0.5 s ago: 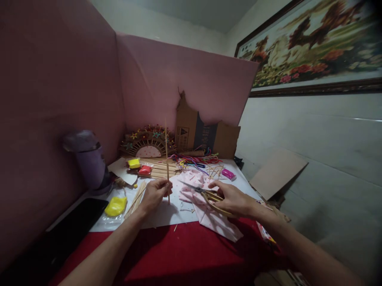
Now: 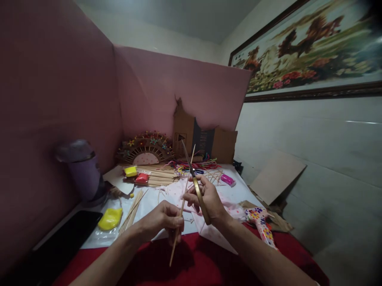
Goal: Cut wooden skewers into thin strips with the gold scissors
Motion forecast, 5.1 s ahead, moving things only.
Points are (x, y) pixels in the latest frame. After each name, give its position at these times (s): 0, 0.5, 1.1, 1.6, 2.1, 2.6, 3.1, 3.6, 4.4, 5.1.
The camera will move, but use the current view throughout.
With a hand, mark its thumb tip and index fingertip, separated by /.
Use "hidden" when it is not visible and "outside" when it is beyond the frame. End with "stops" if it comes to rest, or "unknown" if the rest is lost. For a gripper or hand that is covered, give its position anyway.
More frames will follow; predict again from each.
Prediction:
gold-handled scissors: (195, 181) (195, 184) (199, 188) (195, 189) (186, 201) (189, 202) (192, 195) (191, 196) (186, 204) (186, 204)
long wooden skewer: (183, 205) (181, 203) (184, 204) (165, 179) (159, 183) (155, 180) (154, 166) (165, 170) (168, 185) (169, 186)
left hand: (184, 219)/(180, 231) (183, 202)/(183, 211) (185, 202)/(181, 210) (167, 186)/(165, 189) (161, 185)/(159, 188) (158, 182)/(154, 185) (160, 180)/(158, 182) (167, 179)/(165, 183) (168, 188)/(163, 193) (169, 189)/(163, 197)
right hand: (184, 194)/(192, 181) (183, 197)/(190, 185) (185, 196)/(193, 188) (188, 190)/(189, 184) (187, 204)/(182, 206) (184, 207)/(181, 207) (189, 194)/(184, 199) (187, 194)/(185, 200) (181, 215)/(182, 210) (181, 215)/(182, 211)

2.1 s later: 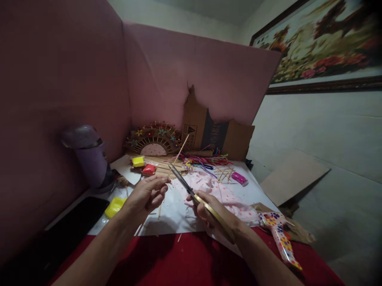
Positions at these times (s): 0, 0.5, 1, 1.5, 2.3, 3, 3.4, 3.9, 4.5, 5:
gold-handled scissors: (196, 198) (197, 200) (202, 192) (201, 193) (195, 201) (195, 201) (194, 202) (194, 204) (193, 200) (196, 203)
long wooden skewer: (167, 176) (163, 173) (162, 158) (174, 164) (177, 179) (178, 180) (177, 181) (175, 182) (164, 171) (175, 180)
left hand: (169, 179)/(167, 182) (166, 175)/(162, 178) (168, 173)/(166, 175) (176, 173)/(174, 177) (176, 182)/(170, 188) (177, 184)/(171, 191) (177, 185)/(172, 192) (176, 187)/(169, 194) (166, 175)/(161, 183) (173, 183)/(168, 192)
right hand: (198, 204)/(191, 204) (194, 206)/(189, 204) (199, 191)/(193, 195) (198, 191)/(193, 196) (190, 214)/(190, 207) (190, 214)/(190, 208) (188, 218)/(190, 209) (186, 217)/(191, 215) (186, 213)/(192, 203) (201, 196)/(200, 194)

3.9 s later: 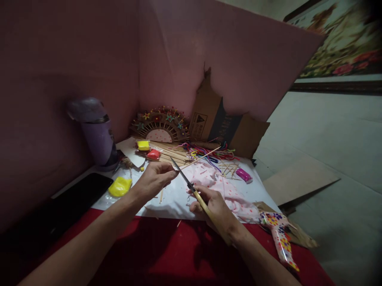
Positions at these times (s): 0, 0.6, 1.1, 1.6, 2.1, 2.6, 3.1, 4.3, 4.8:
long wooden skewer: (180, 169) (169, 156) (180, 166) (179, 172) (155, 177) hidden hidden hidden hidden
left hand: (180, 174)/(173, 180) (171, 161)/(165, 168) (178, 170)/(172, 177) (177, 173)/(172, 181) (168, 157)/(165, 160) (148, 162)/(148, 167) (155, 150)/(156, 153) (163, 125)/(168, 118) (164, 125)/(168, 119)
right hand: (188, 204)/(192, 203) (187, 201)/(193, 191) (205, 186)/(204, 184) (193, 184)/(190, 185) (222, 176)/(222, 173) (201, 173)/(202, 176) (196, 180)/(197, 184) stops

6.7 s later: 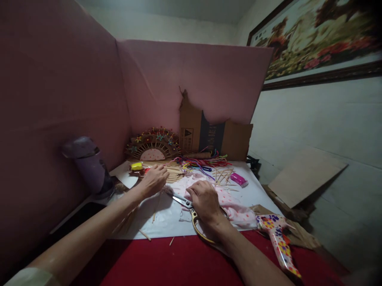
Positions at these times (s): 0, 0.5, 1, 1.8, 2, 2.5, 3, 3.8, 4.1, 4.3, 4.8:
long wooden skewer: hidden hidden (191, 170) (186, 170) (185, 168) (177, 168) (173, 166) (175, 170) stops
short wooden stick: hidden hidden hidden (173, 193) (173, 194) (174, 202) (174, 199) stops
left hand: (167, 178)/(166, 180) (199, 234)/(196, 235) (140, 198)/(137, 200) (177, 194)/(174, 194) (177, 195)/(173, 196) (178, 197)/(177, 199) (170, 201)/(173, 202) (175, 183)/(177, 186) (178, 178)/(180, 184) (177, 177)/(177, 181) (176, 182)/(179, 184)
right hand: (189, 189)/(189, 193) (181, 209)/(181, 210) (180, 196)/(181, 204) (179, 202)/(175, 209) (178, 205)/(176, 213) (181, 209)/(174, 214) (180, 209)/(172, 211) (172, 206)/(174, 212) stops

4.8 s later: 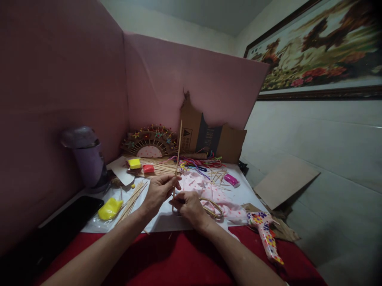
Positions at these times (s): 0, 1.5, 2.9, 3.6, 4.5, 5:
gold-handled scissors: (206, 207) (214, 193) (203, 202) (200, 201) (201, 205) (202, 206)
long wooden skewer: (177, 166) (172, 182) (180, 189) (179, 187) (179, 187) (181, 191)
short wooden stick: (174, 192) (165, 212) (147, 227) (145, 228) hidden hidden
left hand: (179, 177)/(181, 180) (176, 181)/(176, 189) (180, 191)/(178, 202) (180, 191)/(178, 200) (178, 190)/(175, 200) (175, 198)/(173, 206)
right hand: (171, 202)/(171, 206) (215, 205)/(214, 203) (204, 213)/(198, 206) (201, 215)/(197, 206) (192, 218)/(199, 215) (193, 216)/(200, 214)

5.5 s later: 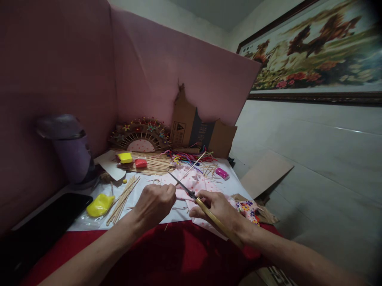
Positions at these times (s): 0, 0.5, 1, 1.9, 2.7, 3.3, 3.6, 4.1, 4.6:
gold-handled scissors: (198, 201) (192, 196) (189, 200) stops
long wooden skewer: (177, 185) (165, 172) (176, 179) (169, 176) (161, 181) (163, 181) (138, 183) hidden hidden
short wooden stick: hidden (146, 206) (148, 211) (150, 221) (162, 184) (163, 184) (136, 188) hidden hidden
left hand: (171, 192)/(169, 200) (167, 172)/(166, 183) (176, 182)/(174, 192) (173, 178)/(171, 186) (164, 168)/(164, 170) (168, 174)/(168, 179) (149, 171)/(145, 180) (137, 184)/(133, 186) (139, 179)/(135, 181)
right hand: (187, 213)/(199, 210) (191, 211)/(193, 194) (186, 176)/(181, 171) (182, 175)/(178, 176) (199, 167)/(199, 168) (189, 172)/(190, 174) (191, 171)/(192, 173) (180, 172)/(178, 175) (154, 165)/(157, 164)

